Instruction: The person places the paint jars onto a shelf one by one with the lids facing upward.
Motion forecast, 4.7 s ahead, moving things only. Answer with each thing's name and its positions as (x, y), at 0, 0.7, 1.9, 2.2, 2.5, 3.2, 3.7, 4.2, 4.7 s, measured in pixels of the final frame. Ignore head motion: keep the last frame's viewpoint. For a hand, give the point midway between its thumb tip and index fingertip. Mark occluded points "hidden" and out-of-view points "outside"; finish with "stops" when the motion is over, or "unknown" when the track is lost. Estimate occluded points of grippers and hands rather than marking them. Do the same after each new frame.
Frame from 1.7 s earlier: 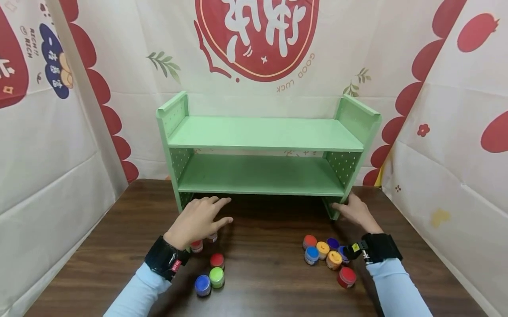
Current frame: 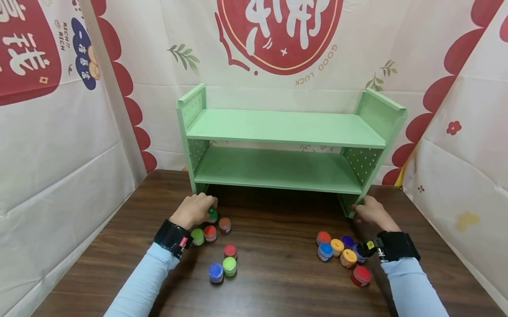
dark green-lidded paint jar: (213, 215) (215, 211) (202, 120) stops
left hand: (221, 214) (223, 207) (210, 119) (212, 121) (213, 120) (222, 152) (237, 210) (235, 223) (235, 219)

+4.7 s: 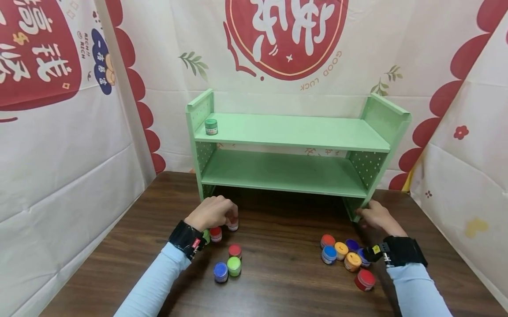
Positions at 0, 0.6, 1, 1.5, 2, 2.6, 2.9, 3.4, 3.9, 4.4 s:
brown-lidded paint jar: (233, 223) (233, 222) (233, 220) (237, 203) (234, 170) (228, 131) (229, 130) stops
left hand: (240, 220) (243, 220) (243, 216) (247, 201) (242, 167) (235, 127) (238, 125) (241, 126) (233, 151) (240, 177)

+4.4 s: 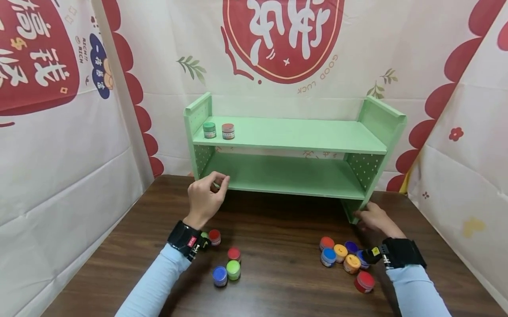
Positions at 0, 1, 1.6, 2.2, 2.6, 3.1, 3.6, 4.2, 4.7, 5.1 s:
orange-red-lidded paint jar: (214, 237) (221, 228) (226, 225) (227, 222) (228, 223) (231, 216) (237, 190) (247, 141) (248, 133) (250, 132)
left hand: (238, 180) (231, 226) (235, 223) (235, 216) (237, 217) (240, 212) (246, 187) (255, 141) (260, 132) (260, 129)

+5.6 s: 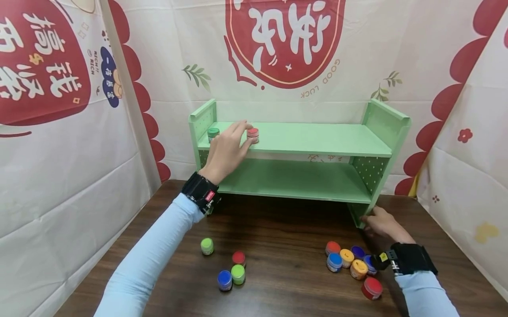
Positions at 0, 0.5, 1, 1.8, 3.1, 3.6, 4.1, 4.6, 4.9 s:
lime green-lidded paint jar: (207, 247) (207, 247) (206, 247) (221, 231) (230, 222) (238, 214) (254, 194) (263, 144) (269, 136)
left hand: (262, 134) (244, 186) (219, 235) (232, 227) (238, 220) (247, 212) (264, 191) (274, 144) (280, 135)

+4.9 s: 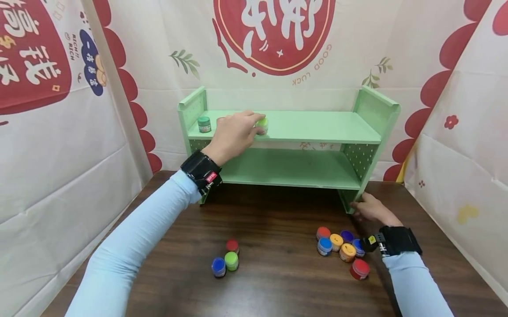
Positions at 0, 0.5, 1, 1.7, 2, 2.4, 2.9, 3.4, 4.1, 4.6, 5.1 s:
crimson-lidded paint jar: (233, 247) (233, 247) (233, 247) (233, 247) (233, 247) (232, 245) (240, 231) (241, 226) (244, 222) (244, 221) (247, 213)
left hand: (272, 124) (273, 124) (271, 127) (256, 211) (247, 235) (242, 244) (248, 227) (251, 224) (254, 219) (254, 218) (256, 212)

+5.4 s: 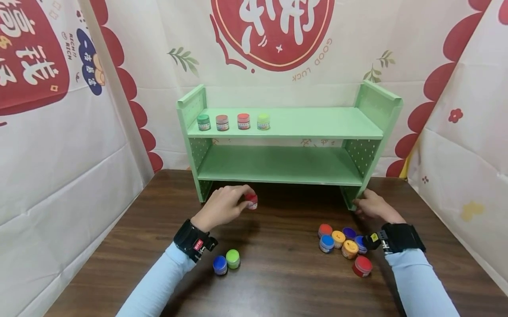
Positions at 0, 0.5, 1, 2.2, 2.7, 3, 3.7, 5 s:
crimson-lidded paint jar: (252, 201) (265, 154) (282, 125) stops
lime green-lidded paint jar: (233, 259) (233, 259) (233, 259) (233, 259) (233, 259) (233, 259) (232, 259) (247, 231)
left hand: (261, 199) (276, 154) (293, 124) (285, 148) (265, 205) (249, 230) (249, 249) (256, 229)

